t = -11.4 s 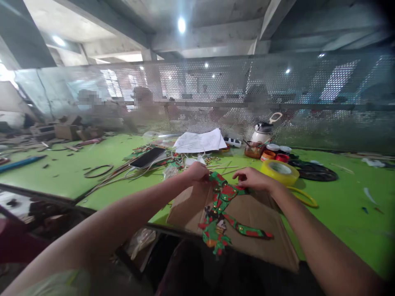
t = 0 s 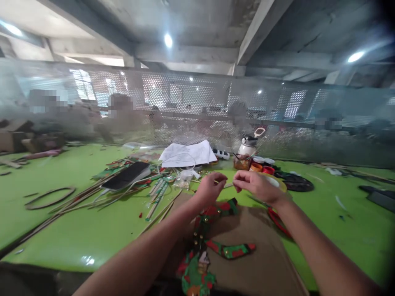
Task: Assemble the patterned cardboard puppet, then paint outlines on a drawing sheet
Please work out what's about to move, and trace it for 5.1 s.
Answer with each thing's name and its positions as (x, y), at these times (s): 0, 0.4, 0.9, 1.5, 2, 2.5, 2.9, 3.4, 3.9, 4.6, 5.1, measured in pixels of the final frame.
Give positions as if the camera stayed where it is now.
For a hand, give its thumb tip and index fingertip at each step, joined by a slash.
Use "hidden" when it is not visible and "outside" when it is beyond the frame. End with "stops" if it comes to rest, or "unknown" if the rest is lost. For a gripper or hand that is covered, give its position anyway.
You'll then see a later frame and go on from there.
small pale plastic connector: (228, 186) (231, 189) (228, 186) (227, 184) (228, 185) (229, 187) (226, 188) (223, 190) (226, 194) (227, 187) (228, 187)
left hand: (226, 183)/(229, 184) (228, 191)/(230, 193) (232, 185)/(227, 189) (230, 183)/(226, 186) (231, 185)/(229, 187) (230, 186)/(228, 188) (229, 187)/(225, 191) (226, 191)/(223, 195) (228, 195)/(226, 198) (229, 184)/(226, 187) (226, 186)/(225, 189)
right hand: (233, 182)/(234, 186) (231, 191)/(231, 194) (228, 187)/(228, 191) (229, 183)/(229, 186) (231, 184)/(231, 187) (230, 185)/(232, 188) (225, 187)/(228, 191) (225, 193)/(225, 195) (226, 195)/(228, 198) (228, 186)/(226, 190) (228, 186)/(229, 189)

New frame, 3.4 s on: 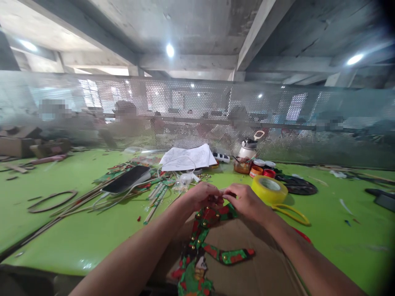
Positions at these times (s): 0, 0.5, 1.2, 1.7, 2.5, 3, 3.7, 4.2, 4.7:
left hand: (224, 195)/(222, 198) (226, 199)/(225, 201) (228, 187)/(225, 191) (225, 190)/(224, 192) (223, 196)/(226, 199) (222, 199)/(225, 204) (221, 195)/(221, 201) (222, 194)/(223, 201) (225, 191)/(225, 199)
right hand: (224, 197)/(224, 199) (225, 199)/(227, 202) (227, 190)/(225, 193) (227, 190)/(228, 193) (227, 193)/(228, 197) (226, 196)/(228, 199) (224, 192)/(226, 195) (223, 189)/(227, 193) (227, 186)/(227, 192)

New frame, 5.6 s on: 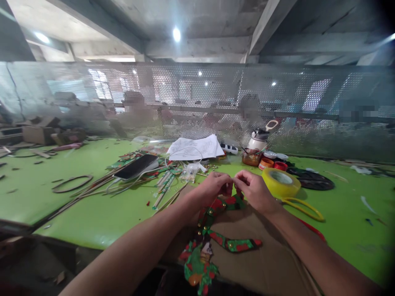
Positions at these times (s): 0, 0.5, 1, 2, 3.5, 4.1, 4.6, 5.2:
left hand: (231, 182)/(230, 190) (231, 182)/(231, 189) (231, 181)/(228, 186) (241, 199)/(238, 200) (235, 189)/(237, 189) (237, 189)/(236, 188) (236, 189)/(234, 186) (236, 181)/(232, 183)
right hand: (231, 179)/(236, 184) (232, 178)/(235, 184) (233, 179)/(235, 183) (240, 190)/(245, 191) (235, 184)/(240, 188) (235, 183)/(239, 187) (236, 181)/(239, 185) (235, 178)/(236, 182)

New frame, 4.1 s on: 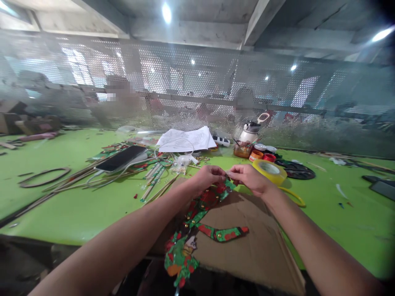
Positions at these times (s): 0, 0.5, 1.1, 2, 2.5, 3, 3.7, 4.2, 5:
green and red patterned cardboard puppet: (196, 218) (197, 219) (196, 220) (195, 212) (199, 211) (196, 218) (200, 217) (198, 214) (195, 209)
thin wooden stick: (164, 189) (164, 189) (164, 189) (164, 189) (164, 189) (164, 189) (164, 189) (155, 205) (258, 134)
left hand: (227, 180)/(226, 179) (227, 180)/(225, 177) (226, 172)/(222, 174) (217, 164)/(214, 164) (214, 160)/(214, 161) (244, 195)/(247, 198) (238, 192)/(240, 196) unknown
right hand: (225, 174)/(230, 178) (227, 172)/(229, 176) (226, 169)/(226, 173) (223, 177)/(220, 178) (226, 175)/(223, 175) (211, 175)/(211, 176) (203, 169)/(202, 172) (170, 180)/(170, 186) (287, 142)/(292, 142)

